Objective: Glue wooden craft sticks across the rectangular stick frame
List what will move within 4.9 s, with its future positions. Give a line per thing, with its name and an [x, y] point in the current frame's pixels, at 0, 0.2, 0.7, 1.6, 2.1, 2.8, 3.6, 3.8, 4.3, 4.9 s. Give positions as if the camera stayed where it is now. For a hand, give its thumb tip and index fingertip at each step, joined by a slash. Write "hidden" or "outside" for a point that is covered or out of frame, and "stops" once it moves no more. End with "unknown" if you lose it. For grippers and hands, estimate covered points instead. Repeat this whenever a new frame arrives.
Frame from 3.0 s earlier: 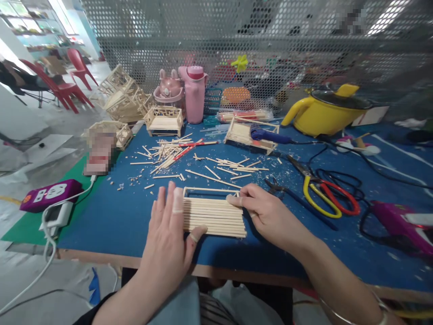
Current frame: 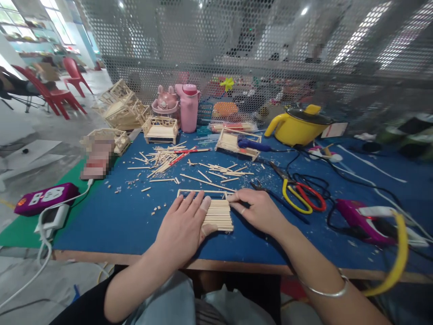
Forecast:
wooden craft stick: [215, 200] [217, 201] [206, 200] [206, 201] [226, 205] [235, 196] [292, 238] [297, 242] [243, 190] [256, 209]
blue-handled cutting pliers: [272, 195] [272, 195] [272, 195] [272, 195] [272, 195] [267, 198] [302, 221] [303, 214] [273, 208] [263, 225]
left hand: [216, 225]/[211, 199] [214, 224]/[210, 200] [175, 208]/[159, 183] [182, 216]/[168, 190] [213, 216]/[221, 195] [221, 205]/[214, 220] [282, 239]/[268, 268] [284, 241]/[264, 265] [241, 195]/[232, 218] [252, 215]/[236, 238]
right hand: [233, 202]/[227, 204] [236, 204]/[229, 198] [232, 200]/[228, 205] [231, 202]/[226, 206] [238, 208]/[233, 210] [261, 211]/[270, 220] [316, 312]/[265, 201] [328, 295]/[272, 191] [288, 259]/[276, 195] [290, 269]/[259, 211]

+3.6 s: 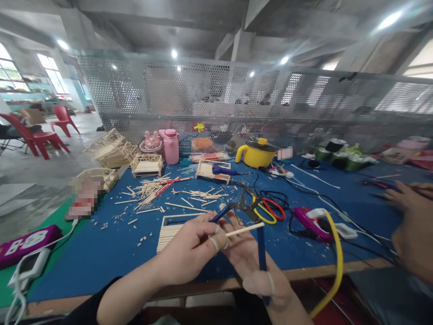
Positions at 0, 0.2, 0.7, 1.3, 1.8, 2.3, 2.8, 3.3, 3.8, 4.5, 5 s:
wooden craft stick: [233, 233] [238, 236] [205, 206] [216, 219] [219, 223] [215, 227] [206, 229] [192, 214] [185, 218] [184, 222] [185, 223]
blue-handled cutting pliers: [245, 222] [246, 217] [233, 218] [228, 234] [234, 239] [234, 247] [290, 233] [231, 213] [231, 207] stops
left hand: [227, 234]/[222, 258] [230, 236]/[220, 258] [204, 209]/[200, 229] [213, 223]/[204, 245] [214, 227]/[205, 249] [216, 232]/[217, 250] [206, 230]/[199, 253] [177, 231]/[191, 212] [149, 227]/[149, 212] [162, 231]/[166, 218] [165, 232]/[166, 218]
right hand: [249, 280]/[224, 213] [254, 266]/[229, 205] [248, 259]/[231, 207] [252, 268]/[221, 222] [241, 252]/[222, 219] [241, 267]/[222, 253] [253, 266]/[237, 254] [222, 217]/[228, 198] [207, 217]/[205, 220] [203, 217]/[200, 225] [207, 221]/[198, 222]

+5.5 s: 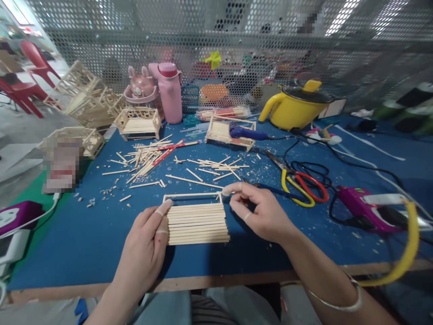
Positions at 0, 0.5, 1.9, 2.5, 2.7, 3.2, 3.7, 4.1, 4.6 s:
wooden craft stick: [195, 207] [194, 205] [210, 207] [207, 206] [200, 207] [194, 206] [211, 206] [212, 207] hidden
left hand: [163, 222]/[171, 200] [152, 222]/[139, 195] [209, 230]/[203, 203] [212, 230]/[204, 201] [206, 238]/[190, 195] [167, 229]/[164, 200] [209, 228]/[206, 205] stops
right hand: [232, 202]/[221, 195] [226, 203]/[214, 202] [235, 196]/[228, 196] [221, 212]/[209, 204] [221, 209]/[210, 204] [221, 210]/[211, 204] [231, 205]/[219, 191] [263, 142]/[260, 143] [238, 130]/[238, 125]

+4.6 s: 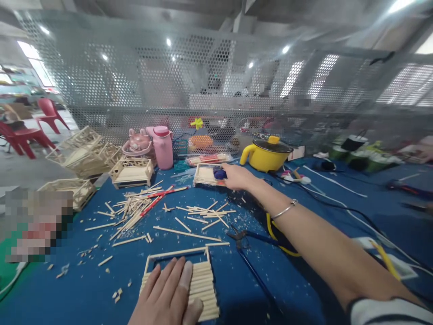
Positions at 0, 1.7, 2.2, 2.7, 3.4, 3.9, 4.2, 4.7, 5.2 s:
slatted wooden stick frame: [194, 280] [194, 280] [184, 284] [175, 289] [177, 288] [178, 288] [179, 290] [181, 289] [184, 287]
wooden craft stick: hidden hidden hidden outside outside outside outside [143, 320] [149, 307]
blue hot glue gun: [222, 173] [237, 237] [239, 234] [234, 221] [177, 237] [177, 237] [179, 236] [226, 182] [218, 178]
right hand: [219, 177]/[220, 172] [239, 247]/[236, 245] [238, 244]/[237, 243] [233, 229]/[230, 227] [171, 246]/[171, 244] [170, 244]/[173, 245] [171, 244]/[174, 245] [221, 191]/[220, 181] [216, 187]/[219, 170]

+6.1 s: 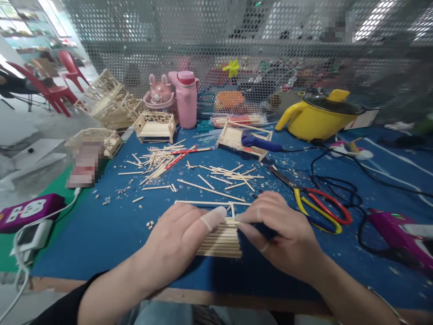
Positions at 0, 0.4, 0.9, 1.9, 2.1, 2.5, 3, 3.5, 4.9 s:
slatted wooden stick frame: [217, 236] [217, 236] [217, 236] [217, 236] [217, 236] [217, 236] [204, 230] [198, 231] [192, 231]
wooden craft stick: [227, 222] [190, 212] [189, 214] [226, 217] [226, 217] [204, 217] [191, 213] [165, 210] [155, 211]
left hand: [206, 228]/[221, 212] [152, 224]/[158, 204] [161, 225]/[168, 202] [211, 238]/[218, 219] [211, 236]/[219, 219] [171, 229]/[168, 203] [170, 229]/[162, 206] [170, 226]/[161, 205] [171, 225]/[161, 203]
right hand: [240, 222]/[239, 226] [234, 215]/[234, 221] [230, 214]/[231, 220] [249, 214]/[241, 218] [246, 218]/[238, 221] [238, 213]/[239, 221] [238, 207]/[242, 217] [200, 207]/[192, 214] [202, 209]/[186, 215]

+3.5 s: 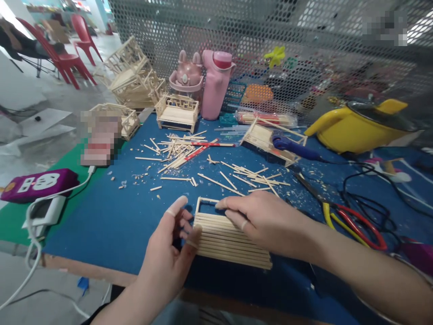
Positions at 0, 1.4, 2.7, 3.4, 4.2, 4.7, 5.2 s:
slatted wooden stick frame: [227, 237] [226, 238] [241, 244] [245, 272] [262, 282] stops
wooden craft stick: [214, 216] [207, 218] [257, 237] [254, 270] outside stops
left hand: [194, 226]/[184, 200] [196, 225]/[184, 198] [199, 232]/[197, 210] [199, 228]/[170, 189] [269, 295]/[251, 225] [188, 255]/[183, 247] [205, 303]/[182, 317]
right hand: [229, 210]/[217, 215] [233, 213]/[213, 216] [261, 252]/[270, 223] [264, 252]/[258, 221] [338, 277]/[320, 297] [324, 274]/[306, 290] [329, 281]/[307, 285]

